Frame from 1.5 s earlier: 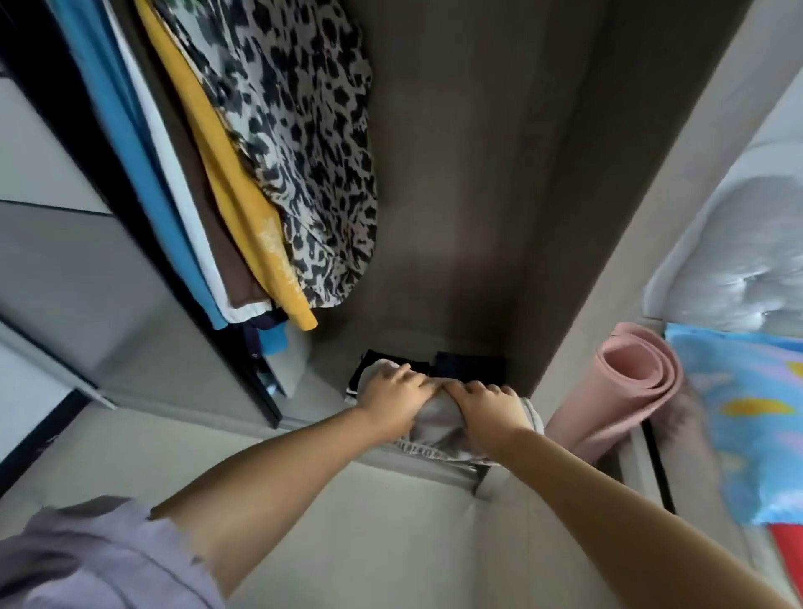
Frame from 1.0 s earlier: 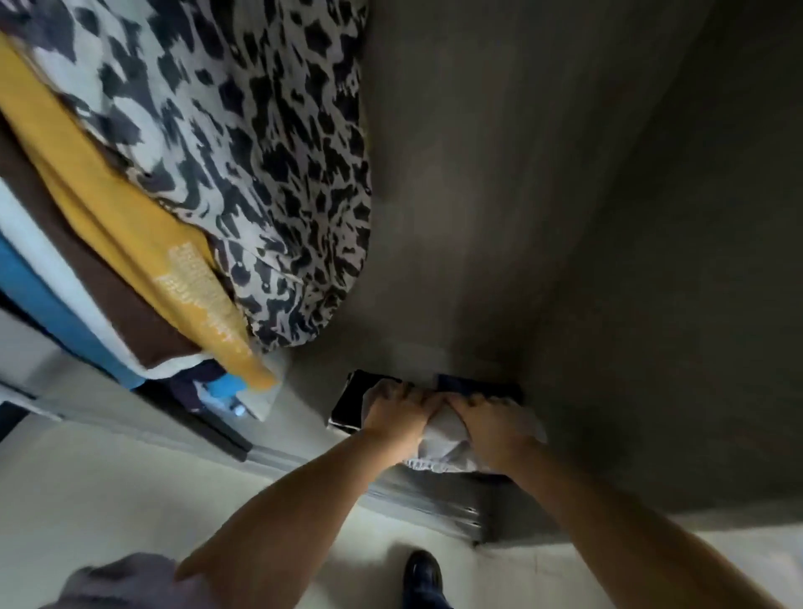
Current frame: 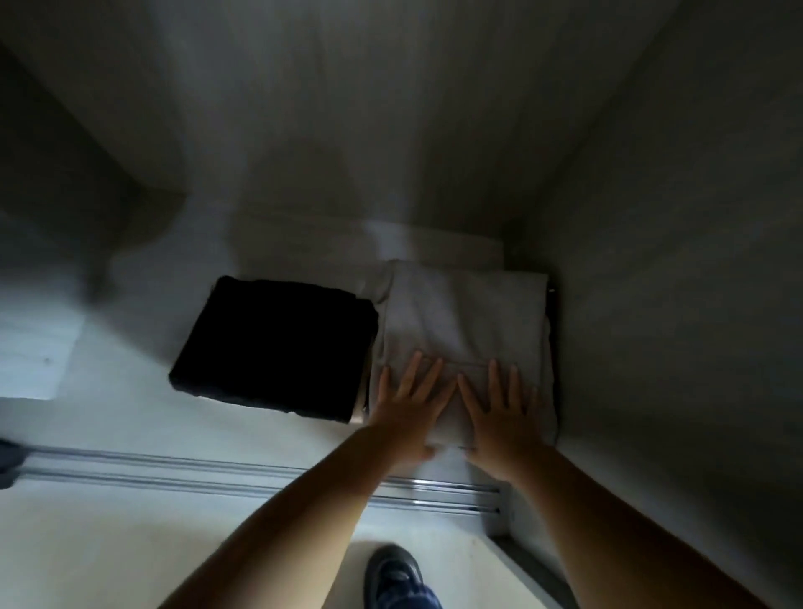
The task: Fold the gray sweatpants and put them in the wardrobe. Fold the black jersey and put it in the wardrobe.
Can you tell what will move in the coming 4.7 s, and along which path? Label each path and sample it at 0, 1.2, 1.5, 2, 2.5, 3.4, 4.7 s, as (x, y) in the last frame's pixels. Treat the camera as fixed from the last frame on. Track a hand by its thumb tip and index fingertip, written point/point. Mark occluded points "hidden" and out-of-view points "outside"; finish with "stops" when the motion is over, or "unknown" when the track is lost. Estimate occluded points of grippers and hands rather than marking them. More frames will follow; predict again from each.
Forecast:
gray sweatpants: (462, 349) (473, 385) (473, 385) hidden hidden hidden hidden

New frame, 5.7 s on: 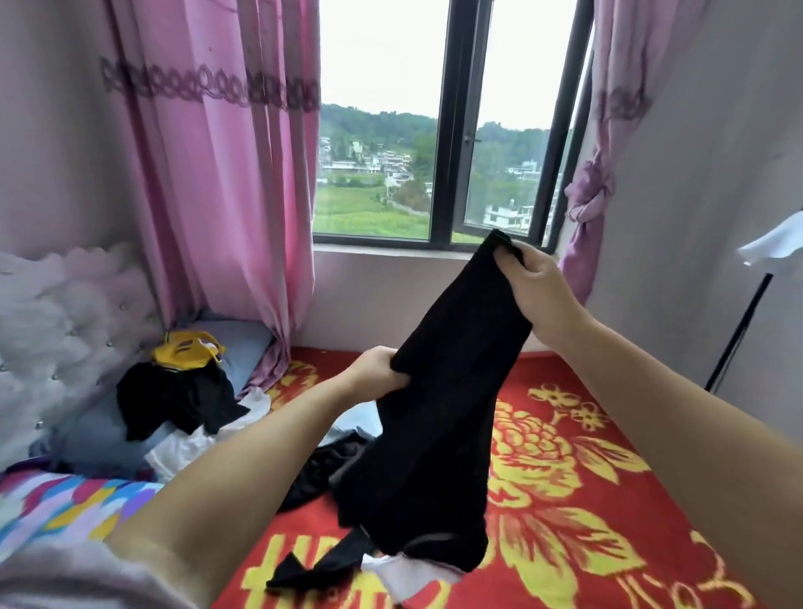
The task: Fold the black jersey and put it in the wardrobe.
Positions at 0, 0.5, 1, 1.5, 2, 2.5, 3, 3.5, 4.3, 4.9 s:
black jersey with white sleeves: (437, 421) (439, 444) (417, 449) (512, 428) (461, 479) (438, 477) (468, 462) (443, 481) (447, 491) (434, 448)
left hand: (407, 383)/(404, 384) (338, 368)/(331, 370) (448, 323)/(447, 305) (457, 405)/(462, 410) (509, 333)/(499, 344) (436, 354)/(451, 357) (376, 409)/(384, 416) (382, 344)/(384, 373) (463, 382)/(469, 344) (472, 329)/(476, 328)
right hand: (494, 247)/(482, 255) (620, 302)/(606, 317) (441, 341)/(436, 343) (518, 283)/(512, 275) (464, 361)/(493, 276) (470, 324)/(465, 324) (546, 287)/(540, 305) (544, 351)/(556, 375) (485, 374)/(448, 361) (515, 437)/(512, 446)

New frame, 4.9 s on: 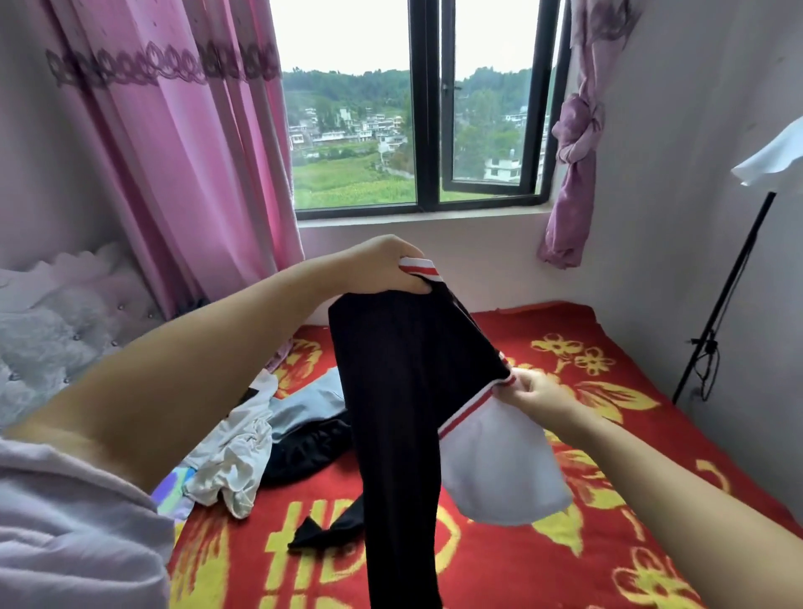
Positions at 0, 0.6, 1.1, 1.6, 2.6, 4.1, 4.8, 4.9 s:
black jersey with white sleeves: (408, 408) (505, 363) (472, 465) (456, 576) (442, 558) (467, 520) (456, 575) (458, 578)
left hand: (431, 286)/(433, 284) (455, 235)/(448, 241) (382, 471)/(388, 469) outside outside (400, 608)/(428, 567) (421, 538)/(422, 541) (423, 550)/(424, 557)
right hand: (491, 388)/(489, 397) (611, 288)/(616, 294) (564, 514)/(561, 517) outside outside/(446, 589) outside/(453, 586) (498, 576)/(496, 571) (501, 569)/(517, 565)

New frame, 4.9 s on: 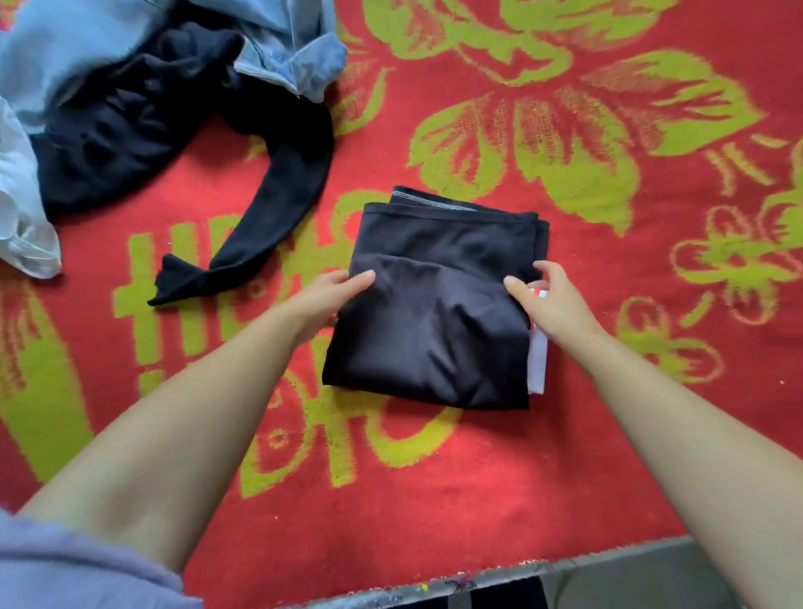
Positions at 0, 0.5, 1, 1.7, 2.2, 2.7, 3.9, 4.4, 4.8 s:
black jersey with white sleeves: (435, 304) (439, 304) (439, 296) (439, 299) (434, 278) outside hidden outside outside
left hand: (375, 279)/(379, 285) (362, 315)/(339, 285) (361, 378)/(409, 342) (424, 357)/(426, 286) (362, 324)/(406, 267) outside unknown
right hand: (504, 283)/(526, 268) (506, 299)/(521, 266) (496, 380)/(459, 333) (463, 354)/(455, 279) (483, 306)/(450, 259) (215, 372)/outside unknown

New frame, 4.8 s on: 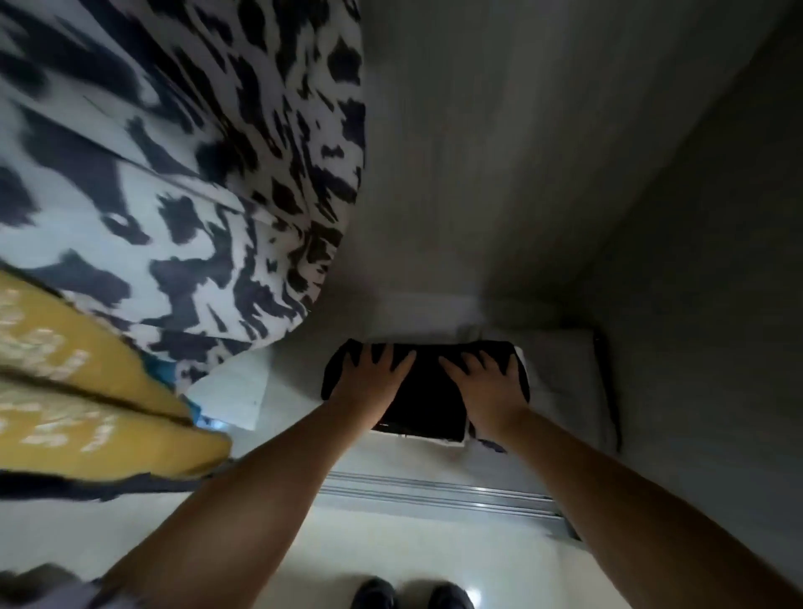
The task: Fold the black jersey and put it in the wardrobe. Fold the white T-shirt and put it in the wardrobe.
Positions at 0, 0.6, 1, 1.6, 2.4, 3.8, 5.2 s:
black jersey with white sleeves: (425, 380) (412, 390) (418, 404) (418, 404) hidden hidden hidden
left hand: (385, 382)/(408, 341) (380, 424)/(403, 381) (442, 363)/(442, 342) (713, 437)/(690, 396) unknown
right hand: (463, 401)/(442, 350) (424, 426)/(425, 382) (489, 360)/(494, 357) outside unknown

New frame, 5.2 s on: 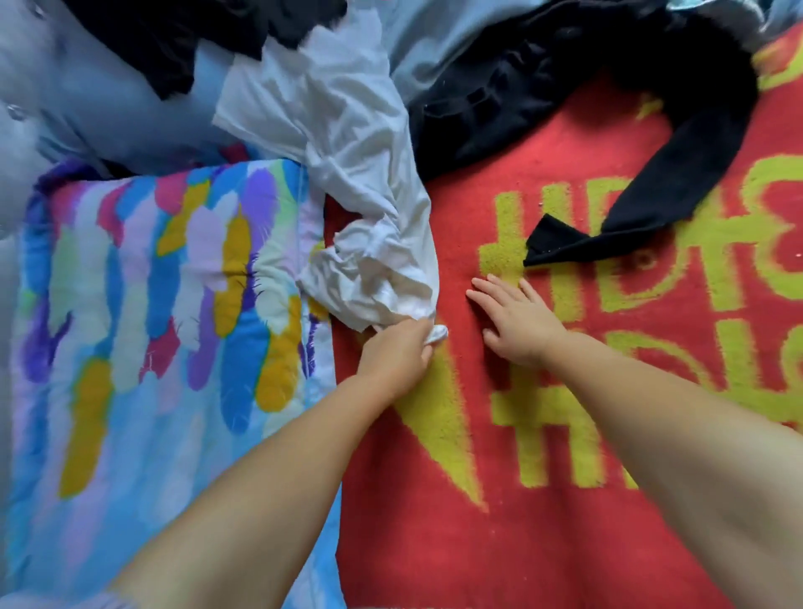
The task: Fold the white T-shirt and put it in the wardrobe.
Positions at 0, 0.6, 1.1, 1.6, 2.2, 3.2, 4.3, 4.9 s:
white T-shirt: (358, 188) (499, 203) hidden hidden hidden hidden hidden hidden

